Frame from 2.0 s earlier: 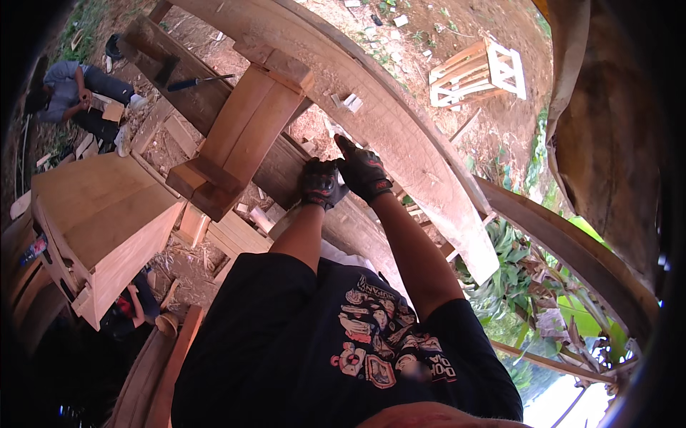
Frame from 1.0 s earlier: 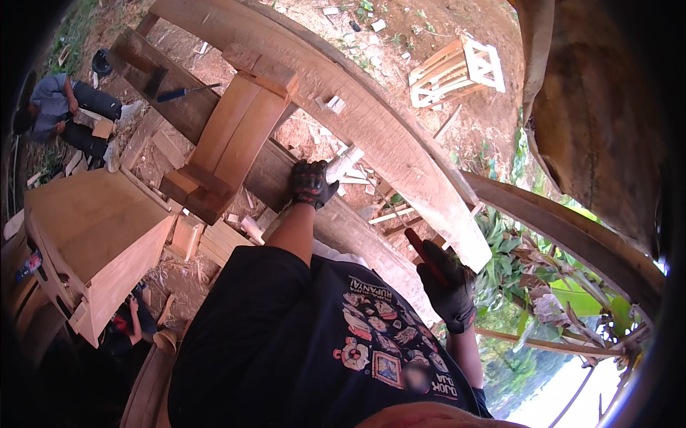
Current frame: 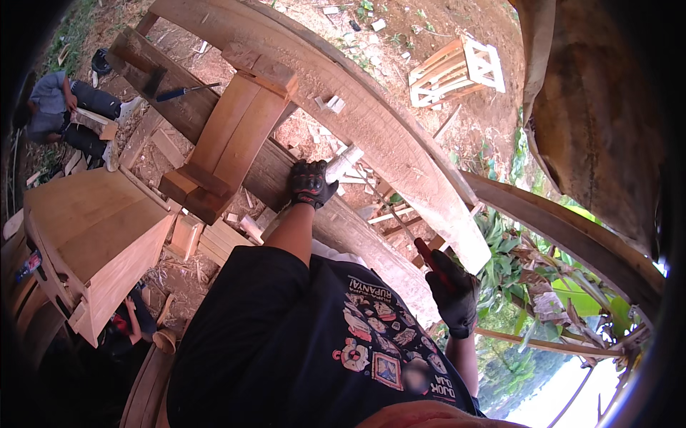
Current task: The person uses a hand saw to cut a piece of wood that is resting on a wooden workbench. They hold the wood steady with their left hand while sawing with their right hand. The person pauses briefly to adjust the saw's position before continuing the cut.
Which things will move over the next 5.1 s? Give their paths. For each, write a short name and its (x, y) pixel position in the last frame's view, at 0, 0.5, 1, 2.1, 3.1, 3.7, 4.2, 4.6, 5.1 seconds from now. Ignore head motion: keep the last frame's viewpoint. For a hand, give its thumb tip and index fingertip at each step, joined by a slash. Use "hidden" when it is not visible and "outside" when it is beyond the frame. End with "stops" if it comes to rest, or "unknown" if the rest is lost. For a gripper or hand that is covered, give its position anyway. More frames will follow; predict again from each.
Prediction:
hand saw with red handle: (408, 231) (409, 230) (405, 233) (358, 180) (329, 144) (332, 140) (348, 154) stops
left hand: (335, 182)/(322, 164) (336, 181)/(322, 164) (336, 182)/(322, 165) (337, 184)/(326, 166) (337, 182)/(324, 167) (315, 190)/(312, 165) (313, 186)/(310, 161) (314, 189)/(307, 160) (318, 194)/(311, 162)
right hand: (430, 274)/(435, 253) (431, 271)/(435, 253) (423, 278)/(427, 258) (371, 210)/(362, 181) (331, 151)/(330, 144) (333, 157)/(332, 139) (366, 205)/(377, 185) (320, 258)/(308, 225) (267, 297)/(250, 281)

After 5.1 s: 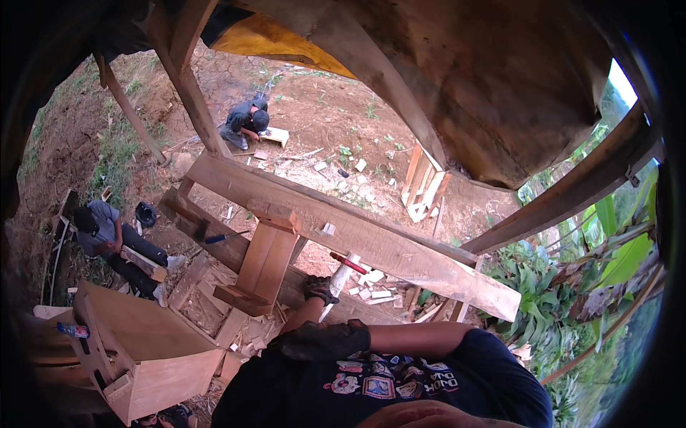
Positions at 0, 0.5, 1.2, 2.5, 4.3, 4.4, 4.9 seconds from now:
hand saw with red handle: (347, 262) (347, 262) (347, 262) (333, 261) (298, 235) (305, 241) (370, 269)
right hand: (293, 354)/(281, 348) (277, 360)/(271, 350) (331, 326)/(335, 313) (333, 270)/(332, 255) (300, 244)/(302, 241) (307, 245)/(308, 243) (385, 277)/(382, 263)

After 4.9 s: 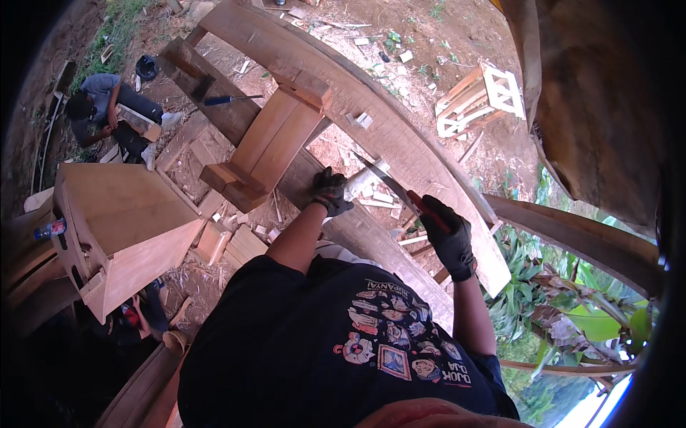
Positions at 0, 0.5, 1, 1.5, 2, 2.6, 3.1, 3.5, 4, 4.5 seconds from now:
hand saw with red handle: (407, 196) (418, 209) (404, 208) (407, 208) (395, 219) (353, 157) (311, 146) (390, 188) (414, 222) (370, 182)
left hand: (351, 206)/(342, 178) (350, 206)/(342, 179) (362, 197)/(345, 180) (360, 199)/(344, 183) (360, 199)/(346, 186) (359, 200)/(346, 186) (353, 194)/(341, 175) (359, 197)/(344, 183) stops
right hand: (423, 219)/(428, 200) (439, 240)/(437, 218) (419, 231)/(414, 206) (422, 225)/(419, 199) (408, 248)/(405, 211) (350, 159)/(353, 156) (316, 156)/(321, 143) (404, 202)/(399, 177) (435, 247)/(426, 214) (379, 195)/(372, 174)

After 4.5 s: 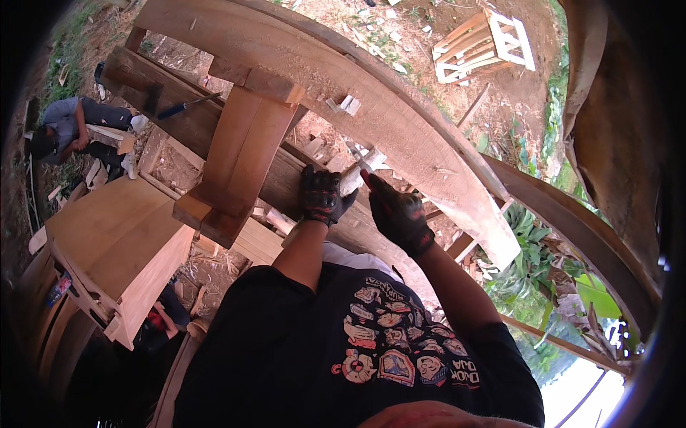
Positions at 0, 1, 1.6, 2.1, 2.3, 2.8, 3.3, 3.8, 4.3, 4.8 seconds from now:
hand saw with red handle: (366, 172) (399, 212) (424, 250) (407, 245) (398, 223) (356, 158) (338, 145) (346, 157) (356, 173) (368, 193)
left hand: (354, 191)/(336, 179) (357, 188)/(338, 173) (357, 186)/(338, 172) (356, 187)/(337, 174) (356, 188)/(337, 173) (354, 190)/(337, 175) (351, 189)/(333, 172) (350, 185)/(328, 161) (360, 192)/(339, 168) (361, 189)/(345, 171)
right hand: (377, 200)/(367, 176) (427, 248)/(425, 228) (445, 287)/(445, 272) (433, 291)/(421, 266) (423, 267)/(411, 238) (359, 173)/(358, 161) (338, 148)/(343, 147) (330, 152)/(332, 147) (322, 138)/(324, 132) (382, 219)/(375, 195)

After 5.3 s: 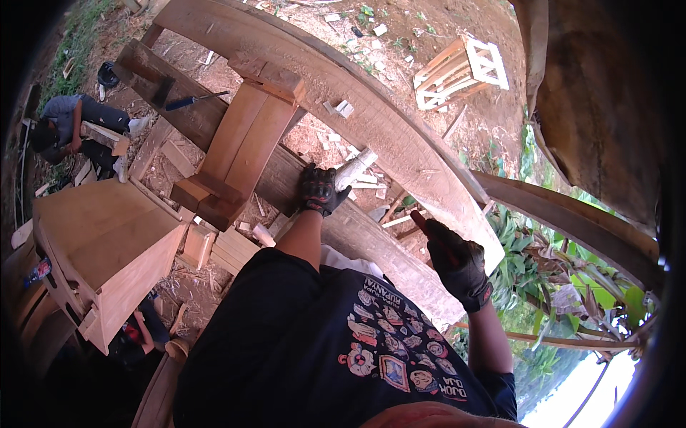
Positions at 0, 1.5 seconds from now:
hand saw with red handle: (413, 213) (331, 136)
right hand: (436, 244)/(425, 219) (335, 151)/(334, 136)

